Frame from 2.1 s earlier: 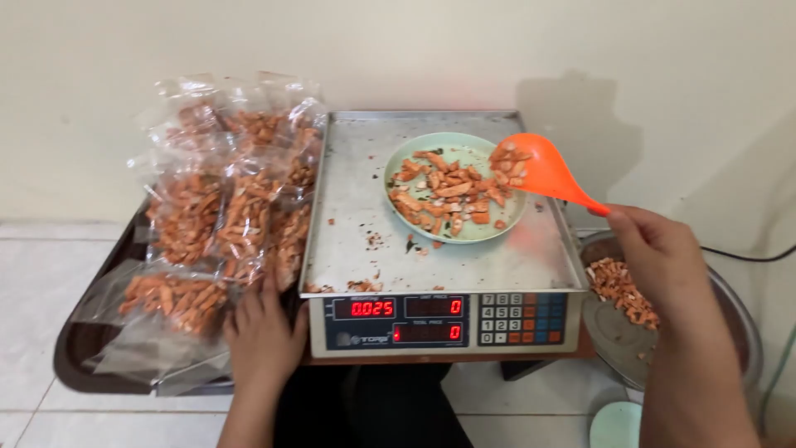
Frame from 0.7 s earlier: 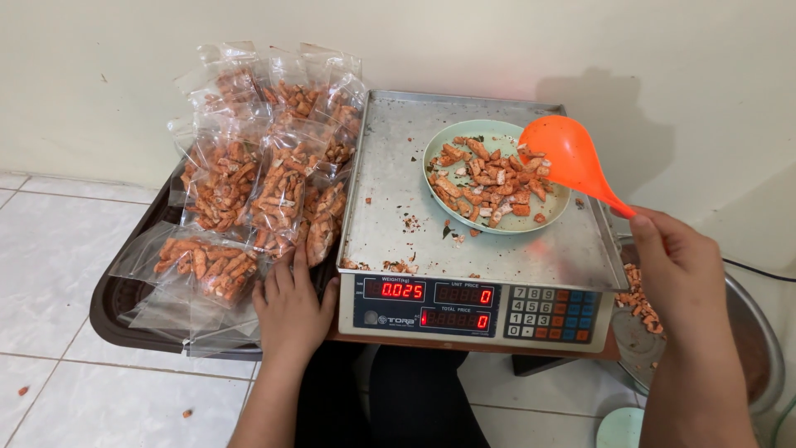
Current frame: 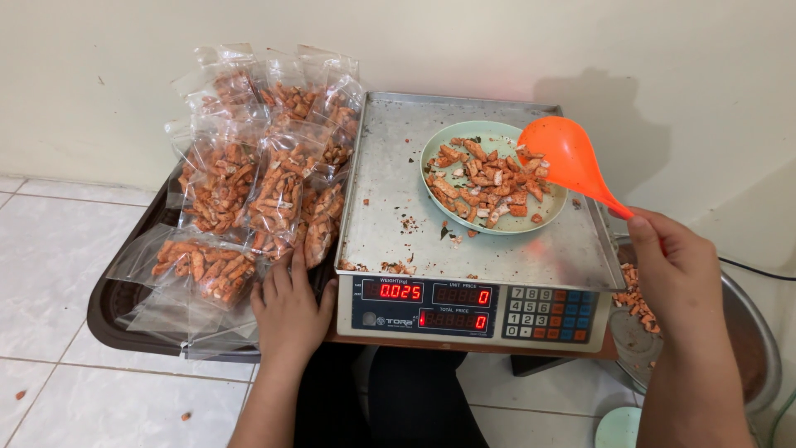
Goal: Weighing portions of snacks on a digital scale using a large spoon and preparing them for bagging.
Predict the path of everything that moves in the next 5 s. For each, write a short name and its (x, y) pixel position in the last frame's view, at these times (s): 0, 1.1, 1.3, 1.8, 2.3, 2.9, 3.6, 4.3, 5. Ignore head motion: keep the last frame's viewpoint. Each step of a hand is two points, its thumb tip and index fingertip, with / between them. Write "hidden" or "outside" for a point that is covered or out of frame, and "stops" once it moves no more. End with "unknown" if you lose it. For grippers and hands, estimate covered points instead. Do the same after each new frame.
orange plastic spoon: (572, 163) (717, 274) (674, 127) (567, 87) outside outside (579, 84) outside (654, 327)
pale green plate with crumbs: (494, 177) (494, 177) (494, 177) (506, 173) (746, 223) (743, 279) (487, 174) (466, 182) (466, 182)
left hand: (332, 283)/(297, 246) (329, 285)/(296, 247) (328, 287)/(296, 247) (330, 288)/(296, 248) (331, 287)/(293, 244) (326, 280)/(291, 246) (333, 288)/(297, 246) (329, 289)/(295, 249) (307, 290)/(277, 257)
right hand: (638, 223)/(616, 215) (722, 313)/(733, 293) (688, 189)/(682, 200) (577, 176)/(570, 163) (795, 264)/(795, 262) (781, 314)/(786, 307) (545, 168)/(543, 155) (736, 271)/(729, 284) (624, 370)/(632, 380)

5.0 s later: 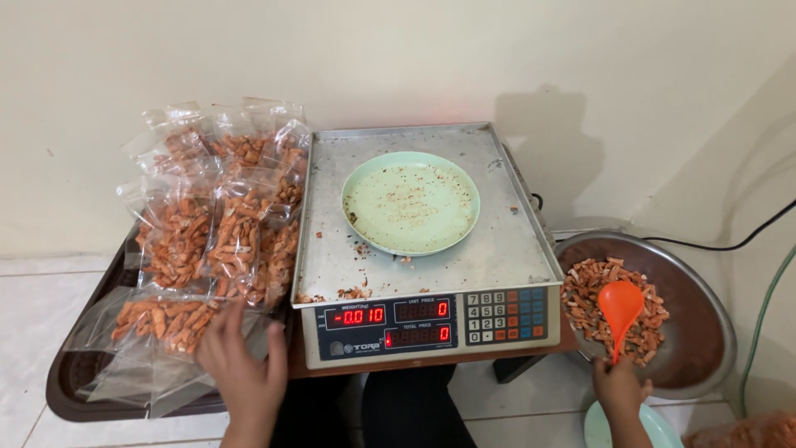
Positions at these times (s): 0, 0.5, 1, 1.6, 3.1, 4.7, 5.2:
orange plastic spoon: (619, 312) (633, 300) (627, 310) (666, 296) (593, 211) (647, 283) (635, 312)
left hand: (275, 327)/(242, 300) (507, 368)/(503, 310) (518, 356)/(509, 294) (432, 347)/(432, 314) (245, 261)/(267, 243) unknown
right hand: (600, 359)/(610, 367) (604, 344)/(612, 355) (597, 348)/(600, 359) (627, 340)/(619, 342) (571, 257)/(564, 259) (672, 310)/(672, 316) (657, 329)/(658, 332)

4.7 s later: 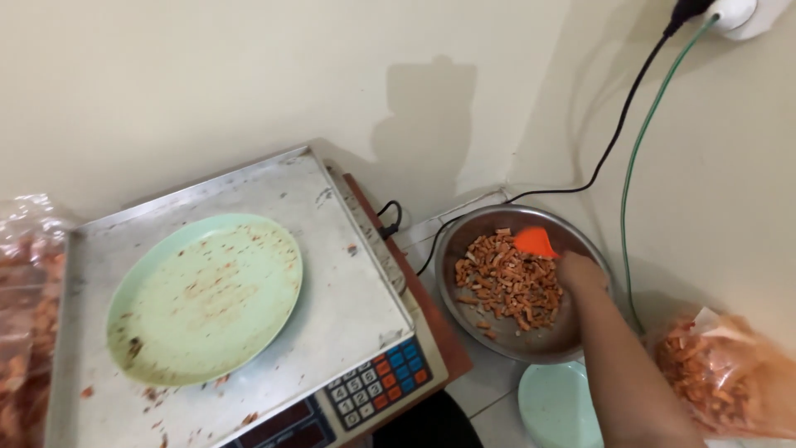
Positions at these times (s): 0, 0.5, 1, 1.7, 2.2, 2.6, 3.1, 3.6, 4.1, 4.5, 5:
orange plastic spoon: (535, 244) (536, 270) (516, 245) (385, 189) (247, 250) (243, 243) (245, 233) (296, 193) (549, 295) (506, 292) (526, 263)
right hand: (562, 263)/(564, 267) (557, 280)/(559, 281) (531, 268)/(528, 272) (448, 224)/(447, 240) (316, 274)/(345, 282) (311, 275)/(333, 260) (314, 270)/(336, 255) (356, 241)/(373, 227) (579, 292)/(588, 281) (526, 305)/(531, 302) (543, 283)/(541, 290)

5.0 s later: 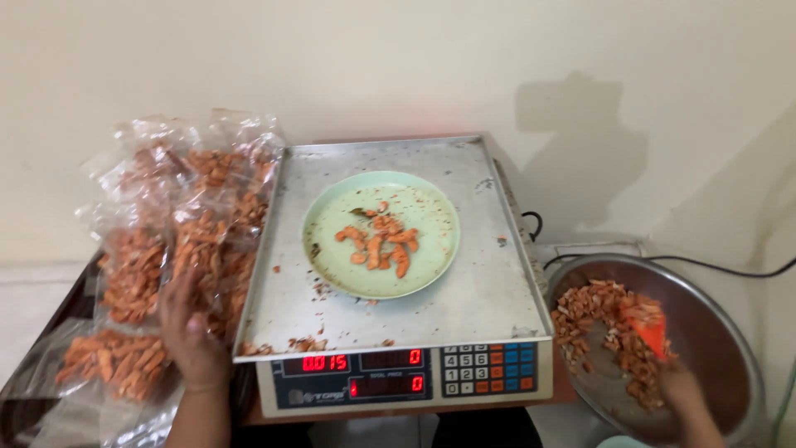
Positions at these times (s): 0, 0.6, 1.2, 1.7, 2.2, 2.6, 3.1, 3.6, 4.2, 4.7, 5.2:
orange plastic spoon: (647, 329) (540, 187) (432, 192) (459, 180) (666, 286) (600, 359) (603, 323) (660, 226) (420, 185) (570, 165) (609, 382)
left hand: (190, 321)/(197, 272) (168, 333)/(179, 279) (168, 328)/(179, 278) (172, 327)/(182, 277) (191, 331)/(199, 278) (201, 327)/(203, 271) (187, 321)/(191, 269) (168, 331)/(178, 276) (159, 333)/(166, 280) (168, 329)/(174, 278) (193, 321)/(197, 271)
right hand: (662, 359)/(654, 365) (607, 240)/(585, 240) (488, 254)/(494, 225) (514, 251)/(521, 222) (709, 329)/(709, 332) (624, 382)/(631, 383) (614, 349)/(600, 348) (700, 281)/(686, 277) (481, 250)/(482, 216) (609, 250)/(614, 224) (619, 405)/(641, 392)

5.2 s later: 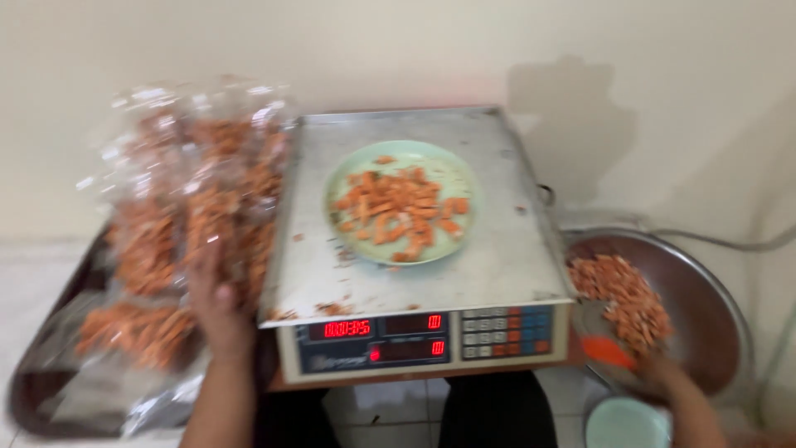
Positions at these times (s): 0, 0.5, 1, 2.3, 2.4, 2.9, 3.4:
orange plastic spoon: (607, 352) (585, 297) (606, 166) (616, 348) (615, 358) (569, 318) (632, 266)
left hand: (225, 289)/(222, 242) (219, 293)/(218, 240) (206, 297)/(207, 246) (212, 294)/(212, 244) (218, 295)/(215, 243) (220, 291)/(220, 243) (212, 292)/(215, 243)
right hand: (616, 374)/(636, 362) (607, 328)/(602, 324) (661, 234)/(645, 219) (634, 367)/(643, 386) (640, 372)/(650, 383) (583, 338)/(594, 345) (661, 306)/(652, 313)

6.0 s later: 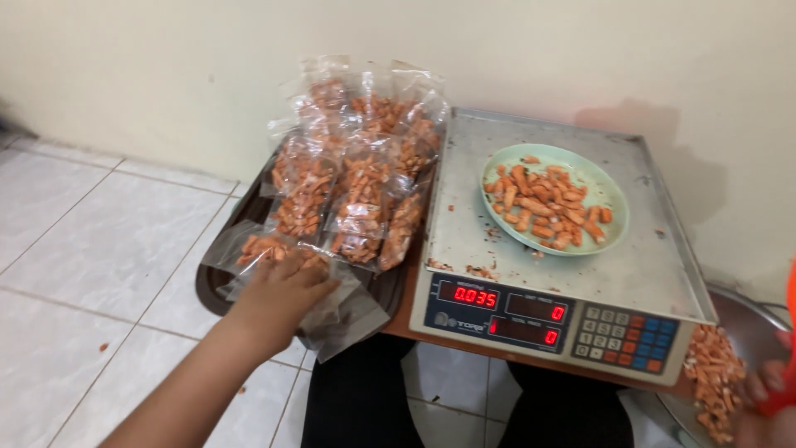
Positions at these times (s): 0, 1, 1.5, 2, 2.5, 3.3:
orange plastic spoon: (790, 324) (754, 283) (736, 270) (589, 273) (597, 264) (593, 270)
empty clear plastic bag: (333, 311) (356, 290) (376, 236) (484, 241) (512, 247) (495, 241)
left hand: (291, 314)/(338, 279) (336, 338)/(370, 251) (406, 263)/(400, 170) (485, 302)/(489, 180) (517, 300)/(502, 192) (511, 300)/(497, 195)
right hand: (789, 368)/(778, 354) (769, 352)/(743, 329) (757, 343)/(726, 321) (663, 347)/(646, 325) (665, 342)/(649, 325) (657, 348)/(650, 321)

